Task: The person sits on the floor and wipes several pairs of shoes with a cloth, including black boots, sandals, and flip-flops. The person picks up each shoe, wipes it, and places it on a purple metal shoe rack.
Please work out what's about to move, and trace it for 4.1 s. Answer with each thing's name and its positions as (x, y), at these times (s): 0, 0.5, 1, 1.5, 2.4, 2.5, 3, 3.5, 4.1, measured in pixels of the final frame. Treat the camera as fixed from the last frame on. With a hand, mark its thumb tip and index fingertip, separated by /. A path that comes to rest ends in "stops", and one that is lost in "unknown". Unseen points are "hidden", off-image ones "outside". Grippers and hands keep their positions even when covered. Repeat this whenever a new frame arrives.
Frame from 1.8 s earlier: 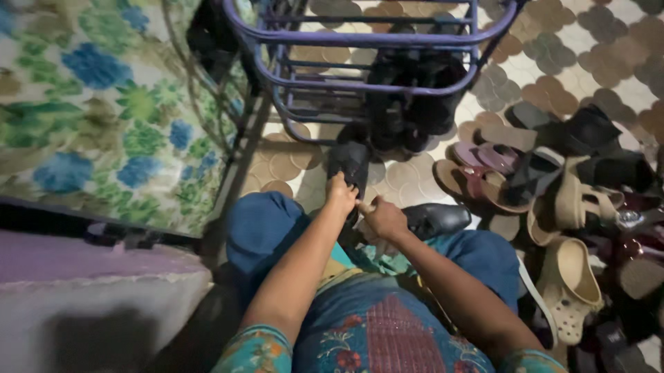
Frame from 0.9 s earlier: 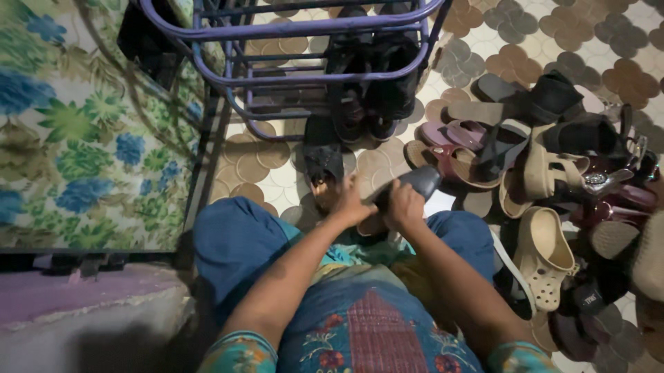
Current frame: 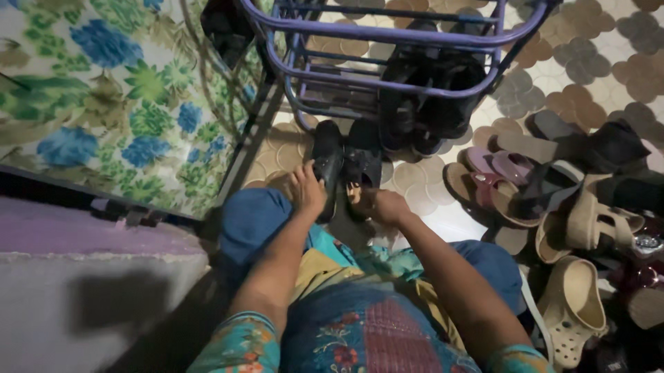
black lace-up shoe: (361, 176) (366, 177) (377, 177) (421, 187) (444, 168) (444, 172) (455, 151) (418, 150) (435, 134)
black lace-up shoe: (327, 166) (328, 163) (335, 169) (366, 163) (381, 156) (377, 155) (378, 170) (364, 185) (366, 173)
pink cloth: (382, 234) (367, 224) (376, 211) (418, 256) (427, 238) (425, 238) (436, 235) (414, 251) (406, 235)
left hand: (320, 182)/(308, 164) (347, 182)/(331, 180) (338, 173)/(342, 180) (364, 194)/(364, 196) (365, 175)/(374, 166) (365, 175)/(371, 166) (380, 178)/(388, 181) (415, 208)/(397, 180) (402, 176)/(389, 171)
right hand: (361, 212)/(366, 201) (357, 203)/(360, 202) (376, 197)/(370, 204) (438, 223)/(431, 237) (458, 203)/(442, 216) (455, 203)/(437, 212) (458, 207)/(436, 213) (448, 197)/(414, 211) (415, 188)/(412, 188)

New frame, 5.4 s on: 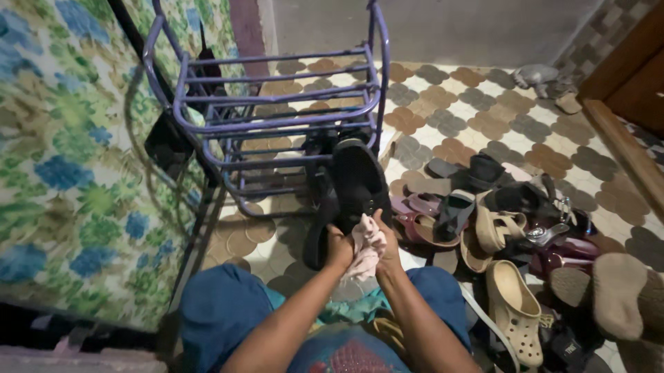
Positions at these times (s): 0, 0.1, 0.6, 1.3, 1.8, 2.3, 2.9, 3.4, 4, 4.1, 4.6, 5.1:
black lace-up shoe: (360, 184) (358, 194) (321, 225) (283, 166) (278, 150) (269, 150) (278, 159) (279, 158) (285, 157) (287, 161) (292, 174) (295, 175)
black lace-up shoe: (323, 221) (321, 219) (288, 228) (263, 182) (258, 165) (252, 166) (256, 174) (256, 170) (259, 179) stops
pink cloth: (366, 248) (361, 256) (333, 257) (285, 216) (271, 193) (274, 204) (285, 221) (287, 216) (322, 205) (339, 210) (385, 221) (375, 183)
left hand: (354, 233)/(345, 229) (348, 243)/(341, 230) (302, 237)/(286, 237) (266, 206)/(261, 197) (261, 179)/(259, 178) (257, 196)/(251, 188) (243, 201)/(247, 208) (255, 193)/(253, 200) (272, 183)/(264, 182) (274, 183)/(269, 183) (284, 190)/(281, 189) (375, 193)/(391, 199)
right hand: (376, 216)/(364, 228) (372, 224)/(360, 232) (333, 244)/(333, 229) (298, 191)/(285, 195) (284, 171)/(268, 178) (278, 180)/(274, 185) (285, 201)/(295, 204) (287, 188)/(296, 196) (335, 178)/(326, 187) (349, 188)/(342, 192) (401, 200)/(392, 200) (374, 203)/(379, 200)

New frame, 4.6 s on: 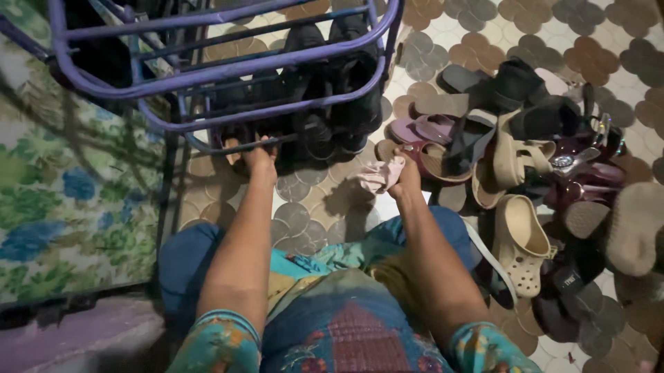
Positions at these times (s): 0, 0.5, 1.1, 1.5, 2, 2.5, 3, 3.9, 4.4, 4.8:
pink cloth: (381, 175) (369, 137) hidden hidden hidden (441, 161) (492, 145) (435, 193) (432, 94) (474, 128)
grey slide sandal with beige stripe: (469, 142) (469, 142) (461, 143) (408, 164) (375, 159) (451, 150) (405, 166) (372, 142) (409, 169) (353, 128)
left hand: (259, 136)/(256, 134) (369, 144)/(389, 150) (454, 192)/(459, 187) (402, 166)/(397, 169) (378, 157)/(381, 156) (409, 160)/(436, 158) (412, 159)/(434, 158) (403, 214)/(419, 206) (420, 215)/(435, 198) (396, 139)/(397, 127)
right hand: (400, 150)/(390, 150) (368, 163)/(374, 157) (437, 180)/(456, 153) (389, 206)/(387, 197) (346, 259)/(341, 245) (432, 196)/(436, 167) (474, 159)/(483, 154) (429, 201)/(422, 158) (387, 150)/(383, 109) (436, 149)/(445, 116)

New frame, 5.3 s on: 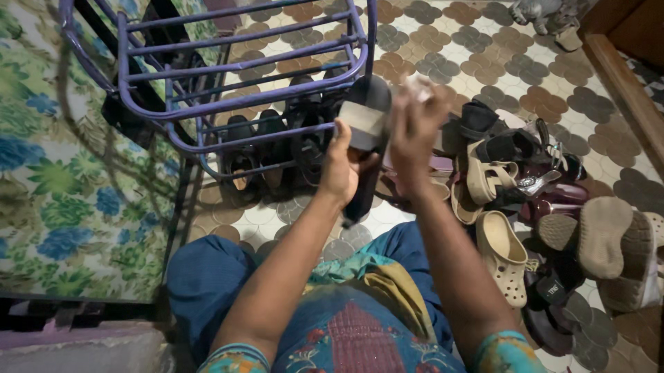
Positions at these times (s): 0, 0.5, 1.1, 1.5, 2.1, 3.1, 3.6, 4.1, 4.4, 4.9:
pink cloth: (418, 88) (383, 166) (446, 118) (351, 142) (450, 97) (423, 177) (347, 146) (356, 117) (359, 128) (375, 157)
grey slide sandal with beige stripe: (364, 140) (345, 122) (371, 131) (401, 151) (380, 150) (344, 148) (348, 193) (340, 131) (324, 47) (313, 44)
left hand: (337, 122)/(363, 117) (329, 107)/(339, 100) (381, 194)/(383, 188) (379, 205)/(386, 177) (370, 183)/(386, 163) (324, 138)/(341, 133) (326, 151)/(362, 144) (310, 127)/(347, 115) (273, 14)/(304, 10) (415, 61)/(369, 26)
right hand: (395, 104)/(400, 85) (357, 204)/(356, 193) (458, 115)/(463, 105) (350, 177)/(339, 163) (442, 87)/(459, 94) (441, 150)/(431, 161) (349, 149)/(359, 132) (353, 136)/(360, 121) (360, 134)/(366, 135) (385, 153)/(386, 157)

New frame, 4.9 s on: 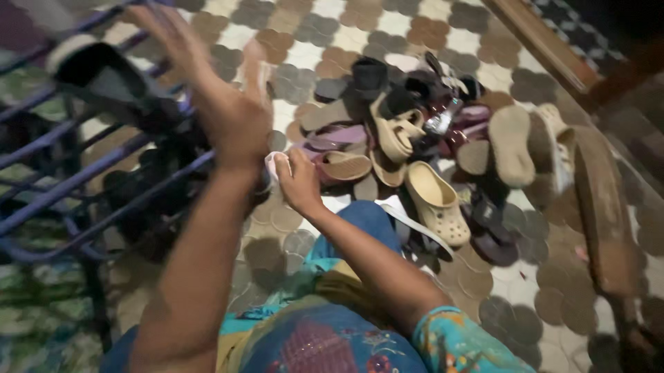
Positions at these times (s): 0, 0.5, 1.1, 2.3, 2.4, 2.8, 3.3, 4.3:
pink cloth: (274, 164) (391, 169) hidden (336, 209) (321, 222) (322, 173) (325, 103) (281, 174)
grey slide sandal with beige stripe: hidden hidden (416, 129) (307, 164) (288, 179) (264, 155) (270, 156) (270, 177)
left hand: (248, 63)/(175, 42) (385, 189)/(376, 165) (386, 194)/(384, 173) (299, 138)/(310, 138) (281, 142)/(290, 140) (262, 153)/(270, 149) (281, 167)/(273, 151) (292, 206)/(301, 190)
right hand: (281, 156)/(286, 159) (380, 167)/(391, 163) (399, 148)/(410, 137) (298, 219)/(297, 219) (284, 243)/(283, 239) (281, 253)/(279, 242) (321, 106)/(314, 98) (292, 171)/(287, 157)

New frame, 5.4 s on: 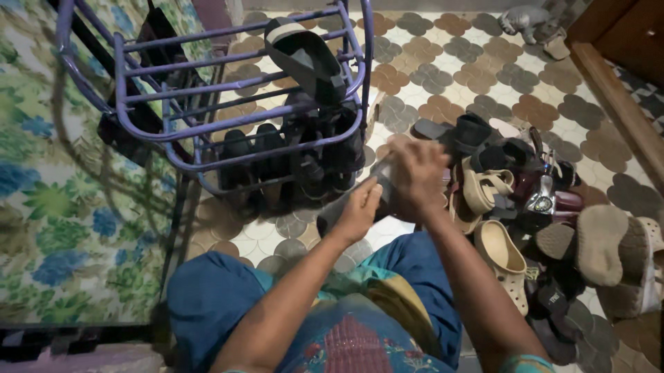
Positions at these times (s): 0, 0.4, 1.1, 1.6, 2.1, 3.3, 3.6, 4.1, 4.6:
pink cloth: (403, 148) (395, 158) (382, 177) (384, 158) (378, 190) (379, 200) (382, 211) (402, 234) (383, 221)
grey slide sandal with beige stripe: (363, 194) (333, 155) (357, 185) (366, 226) (365, 185) (361, 208) (355, 194) (373, 168) (380, 146)
left hand: (380, 187)/(380, 177) (359, 182)/(370, 173) (340, 162)/(356, 168) (368, 172)/(376, 177) (349, 175)/(362, 171) (369, 193)/(377, 196) (343, 177)/(348, 193) (384, 195)/(385, 184) (371, 206)/(365, 191)
right hand: (393, 168)/(391, 146) (385, 181)/(386, 164) (387, 154)/(394, 139) (372, 137)/(378, 146) (383, 191)/(384, 169) (383, 190)/(379, 180) (379, 195)/(377, 192) (399, 175)/(386, 188) (376, 180)/(375, 197)

